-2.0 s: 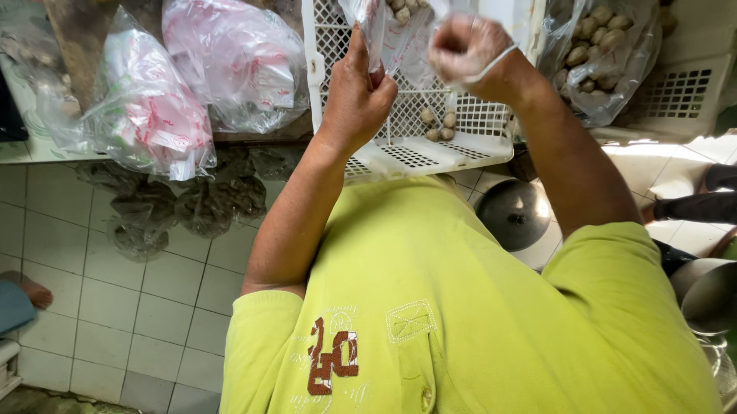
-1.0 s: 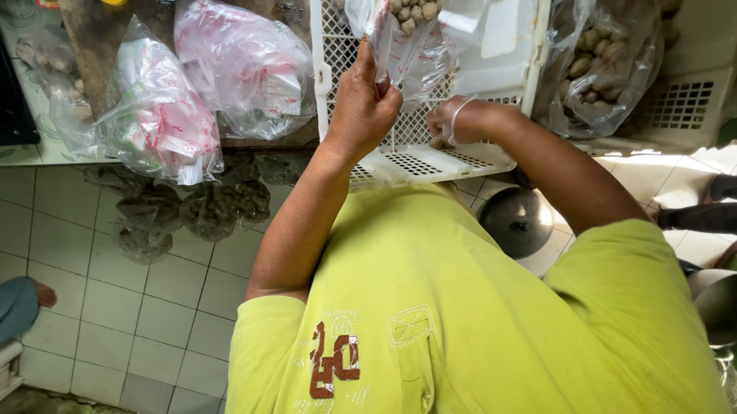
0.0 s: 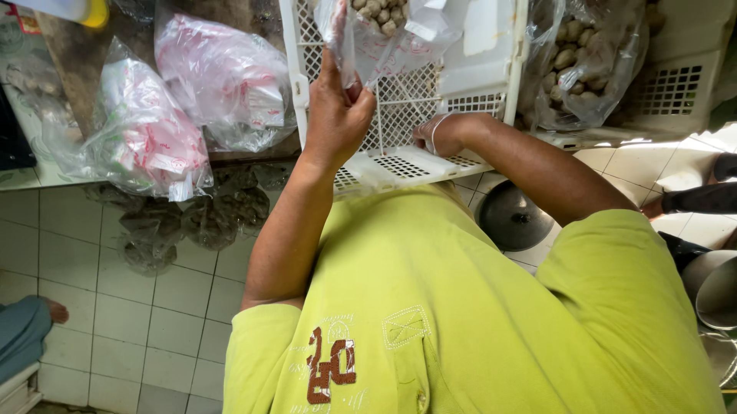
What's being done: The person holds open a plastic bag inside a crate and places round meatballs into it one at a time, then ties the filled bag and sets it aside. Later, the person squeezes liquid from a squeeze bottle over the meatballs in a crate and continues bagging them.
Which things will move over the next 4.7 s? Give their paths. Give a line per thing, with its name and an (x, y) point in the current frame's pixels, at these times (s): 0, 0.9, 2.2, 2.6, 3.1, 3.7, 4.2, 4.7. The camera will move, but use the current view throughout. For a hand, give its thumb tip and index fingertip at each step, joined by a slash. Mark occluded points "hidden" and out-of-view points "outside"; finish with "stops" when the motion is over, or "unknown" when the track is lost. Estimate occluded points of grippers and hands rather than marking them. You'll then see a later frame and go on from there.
clear plastic bag of meatballs: (386, 29) (365, 100) (394, 123) (392, 120) (394, 121) (394, 122) (393, 122) (383, 123)
left hand: (361, 90)/(333, 19) (323, 201)/(328, 156) (357, 179)/(368, 146) (354, 183)/(359, 140) (351, 185)/(350, 143) (347, 185)/(344, 143) (352, 177)/(350, 137) (354, 172)/(358, 125)
right hand: (438, 150)/(424, 147) (411, 103)/(413, 58) outside outside (415, 2)/outside outside outside outside

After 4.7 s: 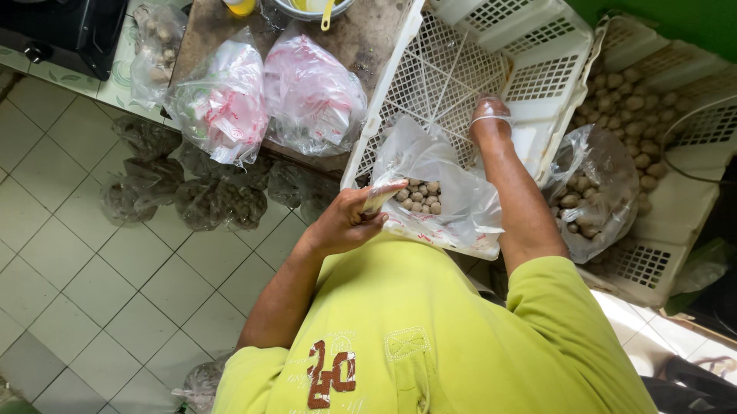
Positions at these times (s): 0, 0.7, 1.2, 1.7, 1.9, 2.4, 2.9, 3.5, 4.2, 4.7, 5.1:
clear plastic bag of meatballs: (424, 190) (425, 191) (416, 168) (421, 185) (414, 183) (417, 184) (423, 180) (419, 194) (438, 186) (455, 139) (441, 155)
left hand: (382, 216)/(406, 182) (386, 219)/(411, 182) (391, 225)/(410, 170) (385, 225)/(405, 181) (385, 223)/(402, 181) (395, 222)/(407, 171) (396, 228)/(412, 177) (360, 215)/(360, 172) (401, 196)/(407, 159) unknown
right hand: (480, 112)/(480, 99) (472, 110)/(471, 104) (426, 217)/(420, 201) (424, 36)/(432, 4) (407, 26)/outside (492, 140)/(479, 140) (422, 223)/(414, 212) (633, 244)/(644, 242) (482, 237)/(495, 219) (547, 180)/(574, 129) unknown

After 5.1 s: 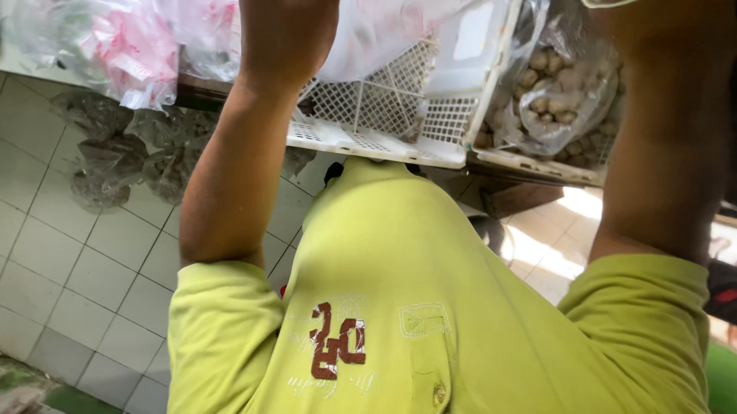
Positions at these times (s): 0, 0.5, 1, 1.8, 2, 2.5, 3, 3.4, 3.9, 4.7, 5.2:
clear plastic bag of meatballs: (370, 52) (359, 80) (345, 85) (354, 83) (389, 72) (383, 90) (394, 93) (395, 93) (386, 96) (377, 101) (392, 94)
clear plastic bag of meatballs: (558, 90) (558, 90) (543, 98) (552, 88) (558, 86) stops

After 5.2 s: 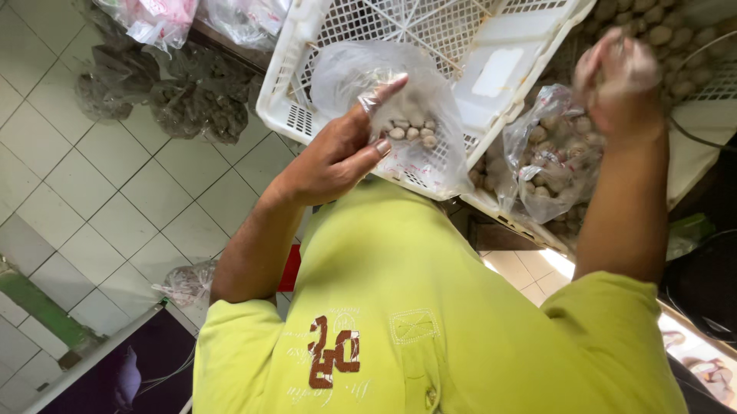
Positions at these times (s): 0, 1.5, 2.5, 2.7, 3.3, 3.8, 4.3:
clear plastic bag of meatballs: (397, 115) (419, 24) (243, 218) (247, 246) (233, 288) (221, 278) (221, 278)
left hand: (384, 149)/(392, 81) (473, 12)/(452, 50) (220, 251)/(223, 246) (219, 273)/(223, 270) (206, 318)/(203, 319) (228, 270)/(232, 271) (243, 193)/(234, 184)
right hand: (621, 31)/(601, 59) (482, 112)/(501, 97) (342, 154)/(340, 143) (343, 160)/(343, 147) (310, 203)/(316, 193) (324, 212)/(328, 202) (394, 209)/(397, 200)

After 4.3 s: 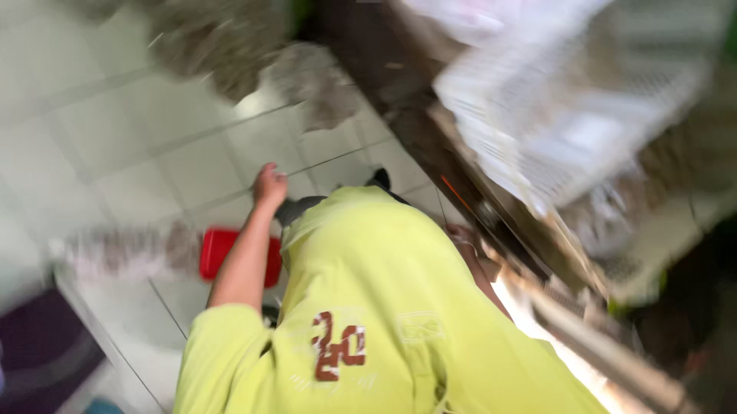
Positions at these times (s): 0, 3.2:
clear plastic bag of meatballs: (605, 216) (480, 41)
left hand: (288, 165)/(277, 151) (671, 122)/(678, 102)
right hand: (436, 225)/(437, 218) (607, 103)/(617, 58)

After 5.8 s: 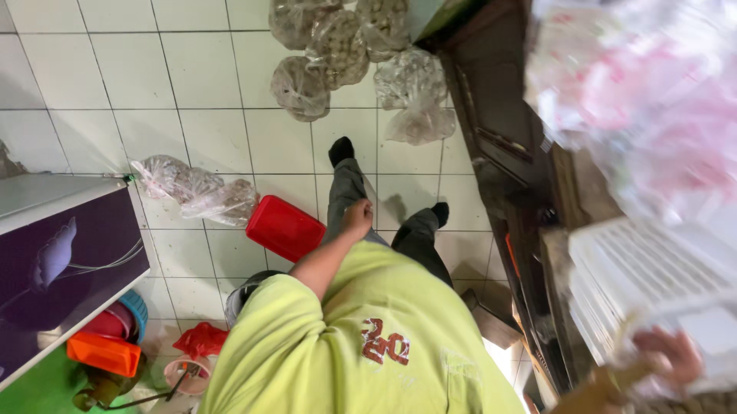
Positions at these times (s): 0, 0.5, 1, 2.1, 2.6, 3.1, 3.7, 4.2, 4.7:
left hand: (373, 203)/(375, 197) (574, 254)/(585, 240) (656, 287)/(694, 259) (637, 256)/(647, 245) (654, 263)/(658, 251) (645, 260)/(646, 250) (628, 257)/(633, 246) (614, 248)/(620, 241) (645, 249)/(641, 236)
right hand: (669, 354)/(683, 335) (614, 284)/(610, 273) (617, 312)/(643, 322) (670, 327)/(712, 323) unknown

